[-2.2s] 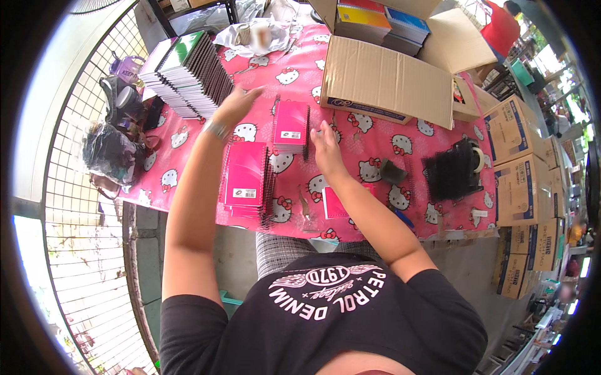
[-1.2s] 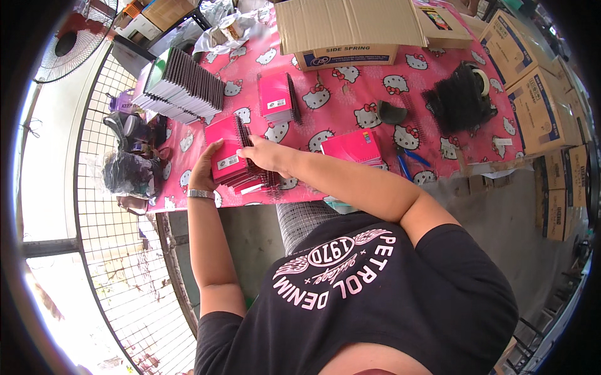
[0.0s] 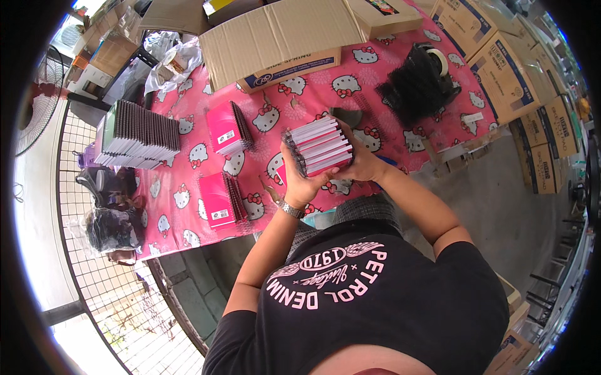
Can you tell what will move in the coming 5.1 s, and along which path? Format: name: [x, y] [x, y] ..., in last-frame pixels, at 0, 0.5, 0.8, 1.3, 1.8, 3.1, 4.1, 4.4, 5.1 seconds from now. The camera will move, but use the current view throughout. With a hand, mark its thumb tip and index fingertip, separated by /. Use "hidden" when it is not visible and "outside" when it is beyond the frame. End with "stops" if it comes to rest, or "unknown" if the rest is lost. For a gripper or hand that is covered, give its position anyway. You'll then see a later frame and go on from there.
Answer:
stack of pink spiral notebooks: [318, 147] [314, 152] [323, 147] [224, 125] [217, 122] stops
stack of pink spiral notebooks: [222, 199] [222, 199] [222, 199] [222, 199] [222, 199] [265, 178] [317, 146] [319, 151] [181, 113]
left hand: [337, 174]/[293, 131] [331, 177]/[300, 141] [336, 179]/[301, 139] [204, 117]/[225, 121] [205, 105]/[214, 120] [258, 197]/[249, 173] [319, 178]/[293, 147] [318, 181]/[310, 157] [174, 122]/[185, 117]
right hand: [329, 183]/[332, 114] [329, 197]/[330, 116] [334, 190]/[340, 114] [222, 129]/[237, 116] [208, 112]/[232, 110] [277, 205]/[284, 151] [326, 178]/[324, 121] [329, 184]/[322, 131] [186, 118]/[210, 107]

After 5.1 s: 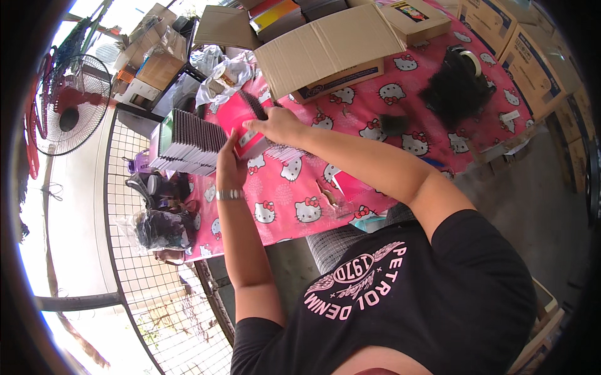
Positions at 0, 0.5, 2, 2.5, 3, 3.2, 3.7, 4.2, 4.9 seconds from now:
stack of pink spiral notebooks: [242, 122] [251, 113] [261, 116] stops
unbound pink notebook: [350, 186] [350, 186] [362, 172] [363, 169] [362, 168] [363, 169] [363, 170] [364, 164] [361, 164]
left hand: [234, 131]/[243, 126] [244, 115]/[250, 116] [359, 191]/[359, 180] [359, 191]/[362, 175] [357, 187]/[361, 174] [356, 181]/[358, 170] [351, 177]/[349, 170] [364, 181]/[359, 165] [356, 178]/[352, 162]
right hand: [246, 126]/[267, 118] [252, 112]/[272, 116] [400, 157]/[400, 147] [393, 162]/[393, 158] [390, 162]/[390, 160] [387, 169]/[385, 162] [379, 179]/[380, 170] [377, 166]/[377, 164] [369, 170]/[372, 156]

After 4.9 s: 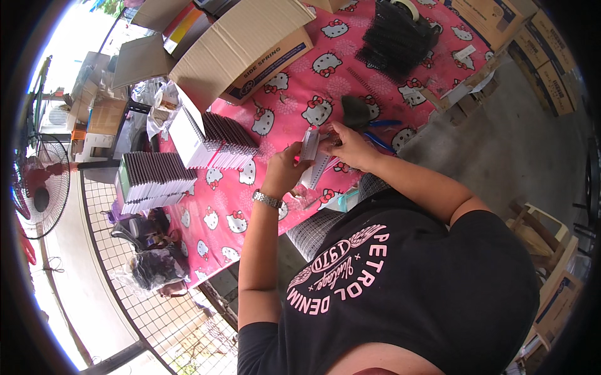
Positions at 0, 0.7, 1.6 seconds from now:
right hand: [322, 151]/[321, 136] [325, 144]/[331, 109] [326, 141]/[313, 137]

